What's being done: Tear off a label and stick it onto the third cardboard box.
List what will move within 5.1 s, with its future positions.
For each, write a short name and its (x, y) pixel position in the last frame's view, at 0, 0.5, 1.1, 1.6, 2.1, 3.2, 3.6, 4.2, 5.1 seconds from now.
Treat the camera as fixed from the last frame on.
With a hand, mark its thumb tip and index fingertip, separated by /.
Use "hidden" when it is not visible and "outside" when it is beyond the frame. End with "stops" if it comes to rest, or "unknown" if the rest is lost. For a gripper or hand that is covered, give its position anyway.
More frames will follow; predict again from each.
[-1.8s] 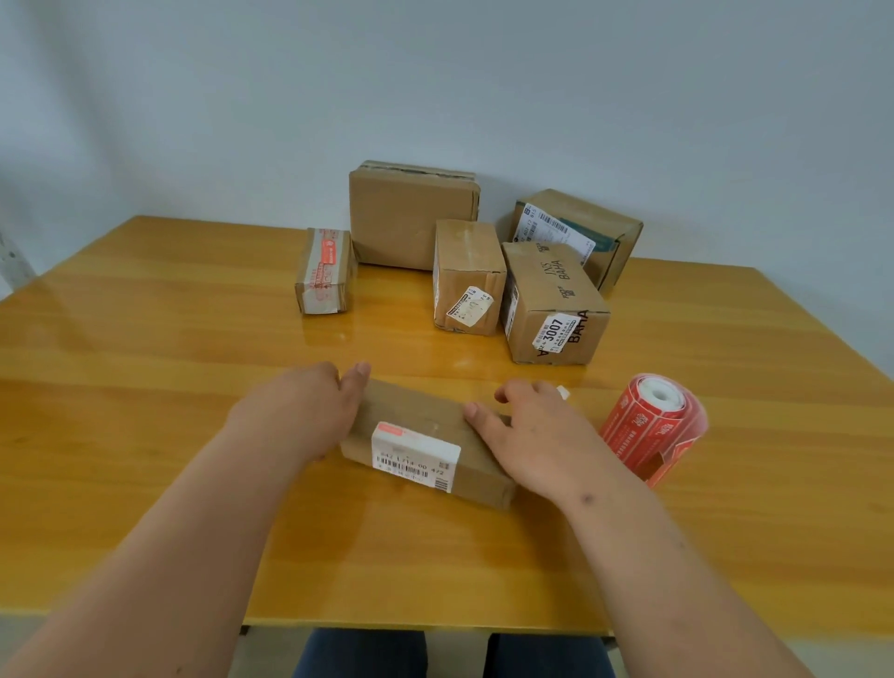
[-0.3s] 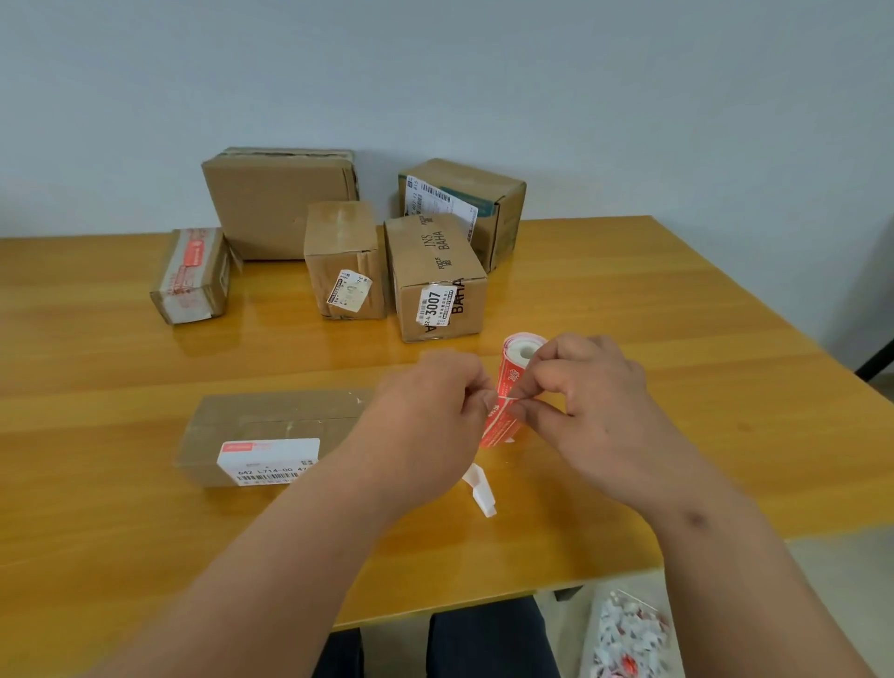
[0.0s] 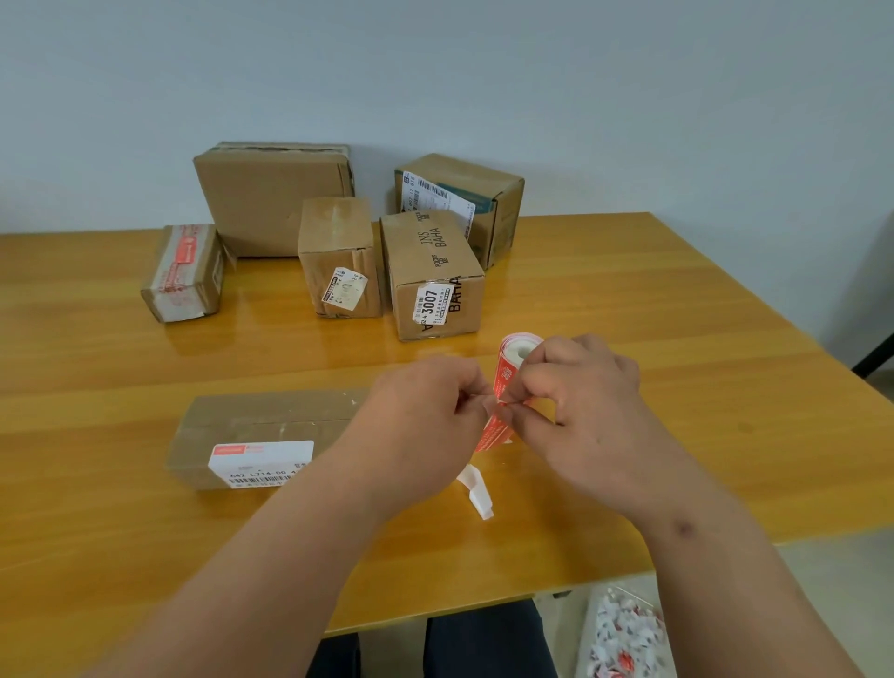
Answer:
roll of red labels: (514, 372) (505, 375) (509, 371) (512, 369) (512, 364) (518, 367) (519, 347) (520, 345) (498, 391)
red label sticker: hidden (466, 433) (470, 431) (470, 427) (473, 400) (478, 387) (486, 384) (480, 380) (437, 345)
left hand: (487, 393)/(488, 422) (480, 387)/(480, 415) (493, 377)/(486, 406) (499, 369)/(494, 388) (488, 370)/(481, 399) (494, 366)/(491, 382) (502, 389)/(494, 395) (497, 390)/(484, 389) (459, 353)/(450, 345)
right hand: (492, 408)/(494, 406) (492, 406)/(499, 414) (488, 407)/(497, 402) (488, 405)/(509, 406) (485, 407)/(503, 408) (478, 414)/(511, 402) (470, 416)/(490, 407) (470, 416)/(489, 411) (465, 382)/(479, 384)

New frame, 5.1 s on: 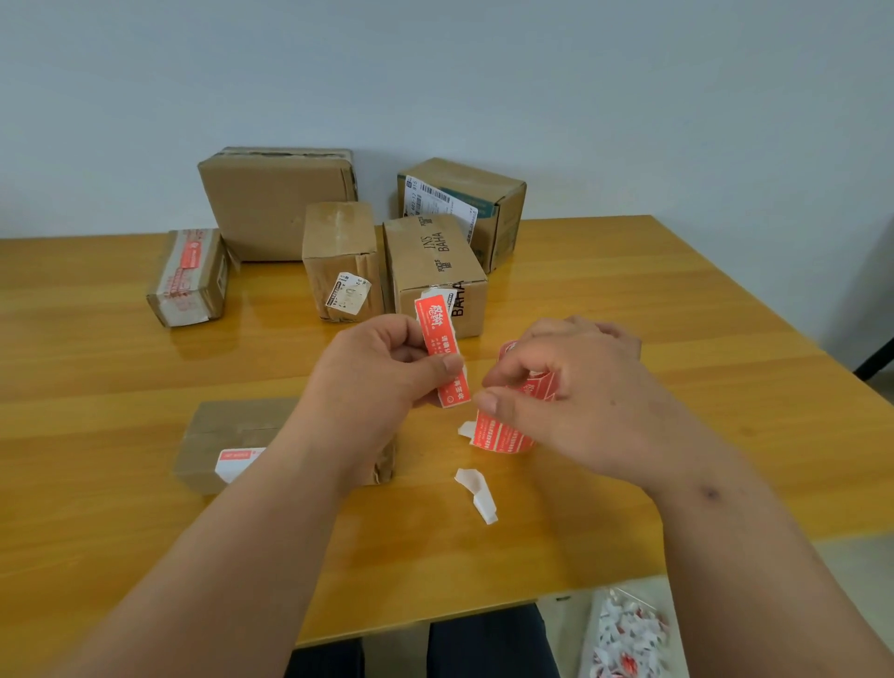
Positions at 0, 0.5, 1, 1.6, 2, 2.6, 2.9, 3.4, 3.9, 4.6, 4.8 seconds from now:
red label sticker: (441, 351) (414, 346) (420, 374) (405, 366) (405, 367) (403, 370) (405, 369) (403, 369) (404, 375) stops
left hand: (463, 360)/(455, 351) (437, 346)/(384, 307) (408, 389)/(416, 380) (390, 385)/(382, 330) (397, 386)/(376, 323) (393, 390)/(375, 329) (391, 393)/(374, 333) (395, 391)/(381, 330) (398, 394)/(389, 336) stops
right hand: (470, 389)/(484, 390) (441, 391)/(450, 408) (399, 402)/(414, 417) (377, 389)/(397, 403) (374, 389)/(393, 406) (379, 388)/(390, 413) (386, 393)/(391, 413) stops

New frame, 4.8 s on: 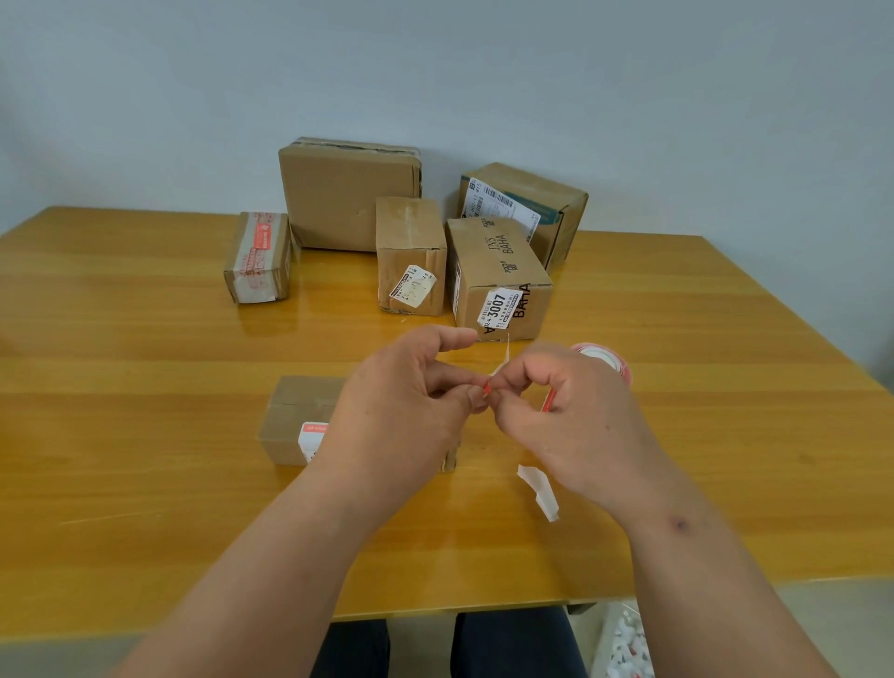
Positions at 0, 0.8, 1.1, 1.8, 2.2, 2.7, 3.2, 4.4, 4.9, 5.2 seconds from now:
red label sticker: (497, 370) (493, 387) (496, 386) (451, 368) (438, 349) (449, 355) (424, 371) (356, 396) (358, 403) (359, 404)
white backing paper strip: hidden hidden hidden (528, 398) (544, 400) (466, 411) (466, 411) hidden hidden hidden
left hand: (485, 387)/(482, 331) (482, 388)/(502, 336) (486, 384)/(506, 335) (401, 345)/(402, 292) (387, 330)/(395, 280) (398, 344)/(426, 310) (407, 358)/(411, 358) (341, 376)/(352, 363) (337, 381)/(329, 359) (330, 385)/(330, 362)
right hand: (485, 387)/(481, 401) (489, 392)/(498, 413) (492, 393)/(498, 412) (562, 406)/(579, 429) (519, 387)/(538, 401) (487, 349)/(485, 328) (442, 362)/(443, 357) (386, 373)/(378, 381) (394, 382)/(386, 391) (389, 384)/(386, 390)

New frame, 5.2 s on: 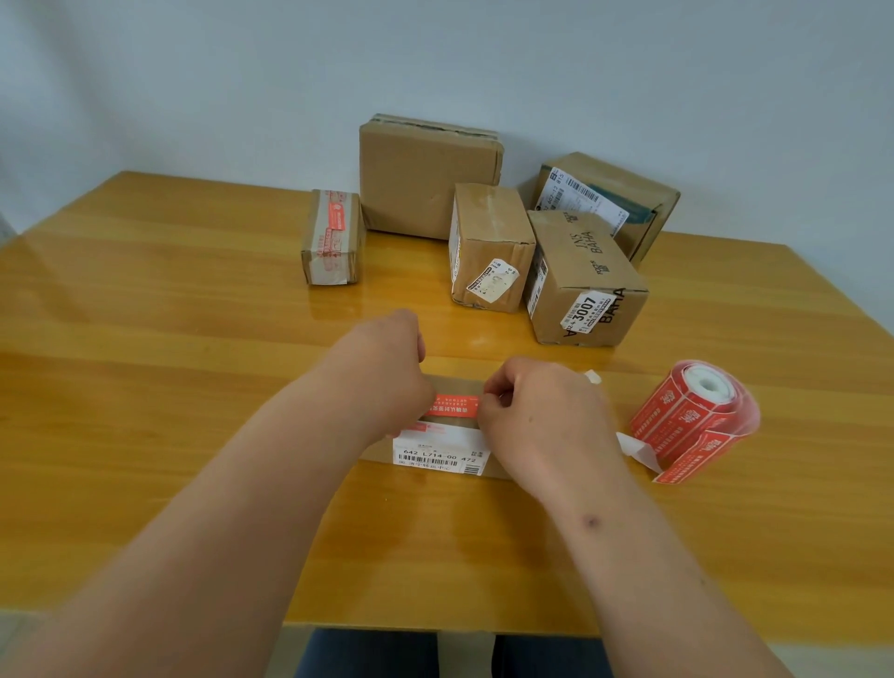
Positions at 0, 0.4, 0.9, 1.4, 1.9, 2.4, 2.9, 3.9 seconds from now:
red label sticker: (451, 405) (454, 405) (454, 409) (450, 411) (451, 410) (456, 411) (468, 414) (457, 419)
left hand: (420, 382)/(422, 358) (416, 379)/(424, 365) (436, 392)/(416, 366) (426, 388)/(416, 368) (425, 388)/(413, 368) (438, 393)/(414, 377) (485, 399)/(414, 372) (437, 408)/(419, 376)
right hand: (486, 388)/(480, 393) (483, 388)/(483, 394) (493, 380)/(498, 353) (493, 375)/(489, 353) (493, 387)/(479, 352) (493, 391)/(488, 375) (485, 389)/(514, 339) (486, 401)/(500, 364)

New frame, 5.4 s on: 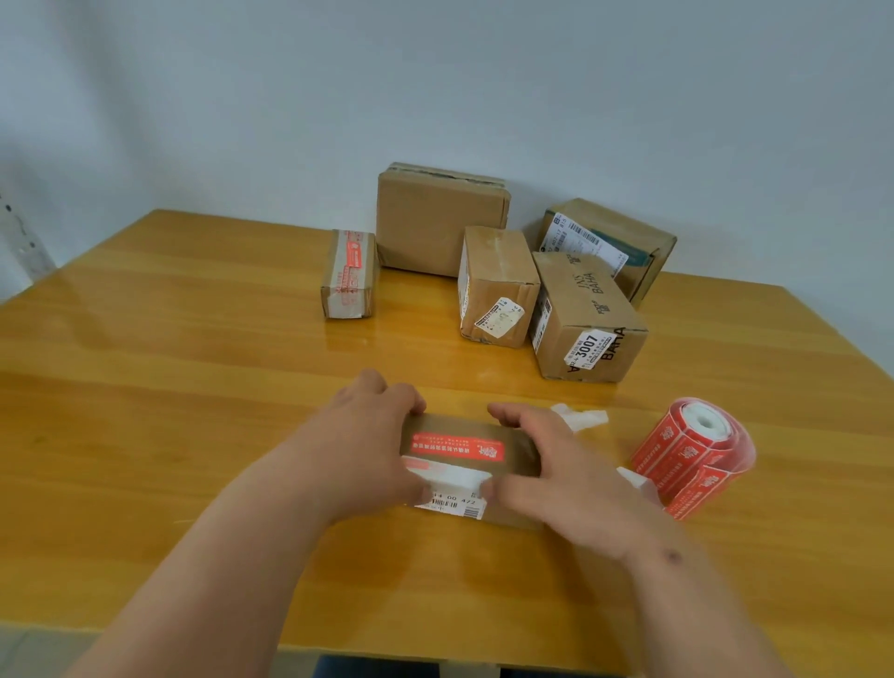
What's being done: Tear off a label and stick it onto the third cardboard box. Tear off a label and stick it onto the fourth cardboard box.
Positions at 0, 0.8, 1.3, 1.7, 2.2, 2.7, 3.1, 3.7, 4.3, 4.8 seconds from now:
long cardboard box with white barcode sticker: (458, 468) (411, 306) (401, 287) (398, 307) stops
roll of red labels: (691, 454) (691, 454) (691, 454) (693, 450) (696, 445) (698, 450) (697, 445) (701, 446) (716, 446) (702, 443)
red label sticker: (457, 449) (415, 298) (404, 283) stops
red label sticker: hidden hidden hidden hidden (706, 483) (705, 517) (689, 511) (686, 508) (705, 487) (687, 482)
left hand: (437, 482)/(429, 397) (397, 318)/(388, 309) (430, 320)/(415, 284) (532, 349)/(524, 305) (724, 494)/(725, 477) (716, 476)/(721, 506) (710, 472)/(719, 505) (711, 470)/(725, 510) (764, 451)/(736, 489) (713, 450)/(713, 485)
right hand: (478, 476)/(482, 405) (394, 339)/(418, 308) (458, 277)/(495, 251) (562, 335)/(568, 317) (727, 482)/(718, 469) (715, 485)/(725, 497) (712, 495)/(729, 502) (709, 495)/(725, 504) (714, 495)/(734, 492) (710, 490)/(726, 495)

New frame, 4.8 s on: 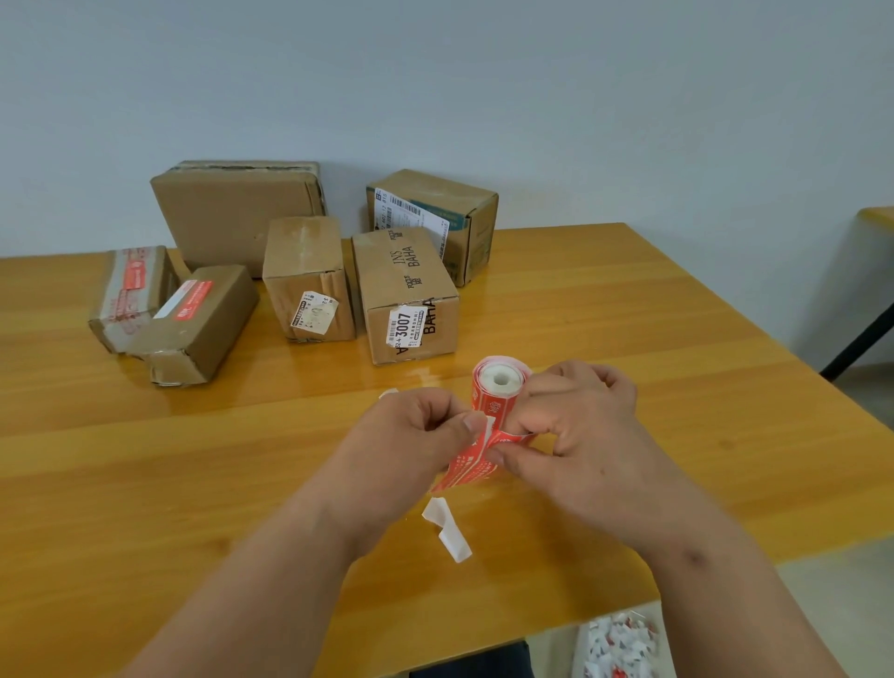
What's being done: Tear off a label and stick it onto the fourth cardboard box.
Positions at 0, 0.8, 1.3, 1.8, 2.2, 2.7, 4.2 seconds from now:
roll of red labels: (497, 403) (500, 399) (501, 395) (503, 395) (501, 393) (502, 393) (478, 434)
red label sticker: (464, 452) (468, 445) (468, 435) (463, 429) (480, 421) (475, 428) (440, 379)
left hand: (485, 412)/(488, 448) (485, 411)/(482, 446) (503, 414)/(492, 438) (482, 407)/(480, 430) (500, 435)/(492, 446) (491, 418)/(484, 440) (451, 383)/(445, 370)
right hand: (484, 454)/(509, 453) (480, 450)/(500, 454) (462, 458)/(488, 453) (455, 463)/(501, 449) (458, 458)/(497, 459) (450, 464)/(471, 442) (457, 407)/(473, 429)

